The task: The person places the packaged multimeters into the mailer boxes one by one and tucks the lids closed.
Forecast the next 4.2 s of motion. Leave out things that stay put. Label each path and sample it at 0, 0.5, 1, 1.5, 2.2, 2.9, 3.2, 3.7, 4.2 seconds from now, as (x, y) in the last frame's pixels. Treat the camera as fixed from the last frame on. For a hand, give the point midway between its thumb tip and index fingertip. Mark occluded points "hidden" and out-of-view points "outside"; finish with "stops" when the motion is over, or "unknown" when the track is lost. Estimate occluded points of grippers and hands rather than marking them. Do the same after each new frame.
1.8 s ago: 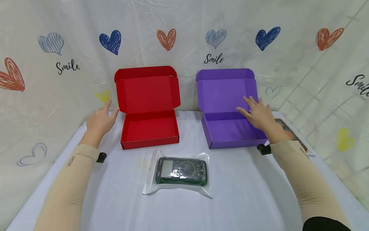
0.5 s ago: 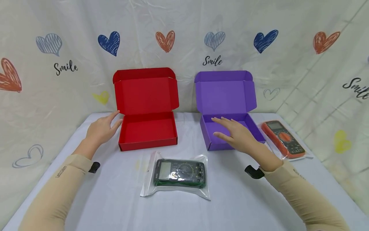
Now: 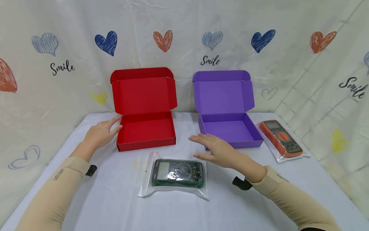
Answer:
bagged green multimeter: (178, 174) (178, 174) (178, 174) (176, 173) (176, 173) (174, 154) (172, 139) (163, 124) (155, 120)
right hand: (196, 148) (181, 165) (176, 176) (175, 175) (174, 178) (175, 160) (173, 144) (165, 128) (157, 123)

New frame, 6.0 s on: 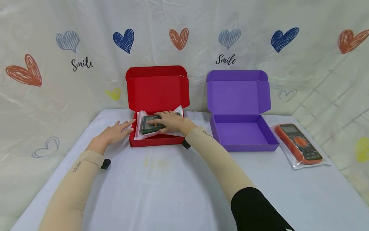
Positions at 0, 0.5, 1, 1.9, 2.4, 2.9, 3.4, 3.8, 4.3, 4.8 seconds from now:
left hand: (138, 126) (138, 126) (138, 125) (139, 125) (139, 124) (142, 116) (137, 105) (134, 98) stops
right hand: (158, 128) (155, 130) (159, 132) (160, 134) (163, 130) (168, 119) (186, 102) (196, 97) stops

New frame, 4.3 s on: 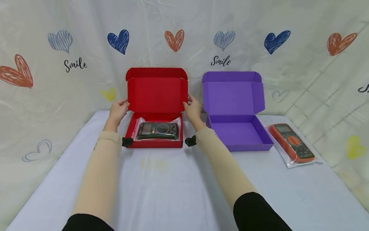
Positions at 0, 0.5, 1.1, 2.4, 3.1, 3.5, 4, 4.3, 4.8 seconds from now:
left hand: (132, 100) (131, 100) (129, 101) (127, 100) (121, 93) (121, 91) (127, 89) (128, 91) (127, 94)
right hand: (191, 97) (191, 98) (189, 101) (187, 106) (192, 94) (190, 92) (184, 90) (184, 92) (185, 95)

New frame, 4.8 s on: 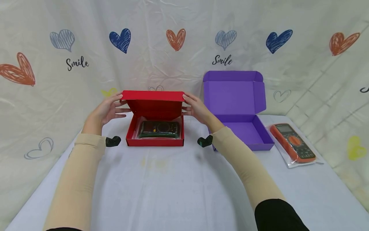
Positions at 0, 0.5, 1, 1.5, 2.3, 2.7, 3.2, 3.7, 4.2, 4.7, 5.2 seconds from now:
red mailer box: (155, 121) (156, 122) (156, 122) (156, 125) (156, 126) stops
left hand: (128, 93) (129, 98) (130, 102) (132, 108) (132, 116) (133, 118) (135, 123) (137, 128) (137, 129) (141, 130) (141, 131)
right hand: (186, 94) (186, 98) (185, 104) (184, 108) (184, 117) (184, 119) (184, 127) (183, 133) (183, 134) stops

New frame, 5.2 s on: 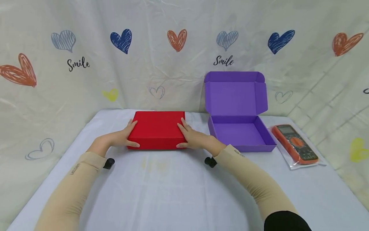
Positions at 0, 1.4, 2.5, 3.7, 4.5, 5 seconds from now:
left hand: (142, 132) (133, 141) (132, 146) (131, 150) (140, 126) unknown
right hand: (182, 135) (181, 136) (181, 136) (182, 135) (182, 135) (188, 140)

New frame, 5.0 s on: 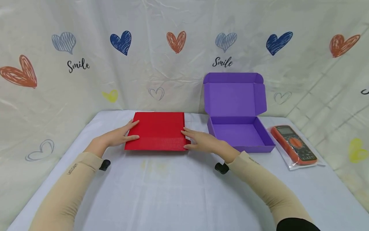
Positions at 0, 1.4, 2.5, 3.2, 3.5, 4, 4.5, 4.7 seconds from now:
right hand: (187, 140) (192, 148) (192, 152) (190, 152) (190, 149) (184, 138) stops

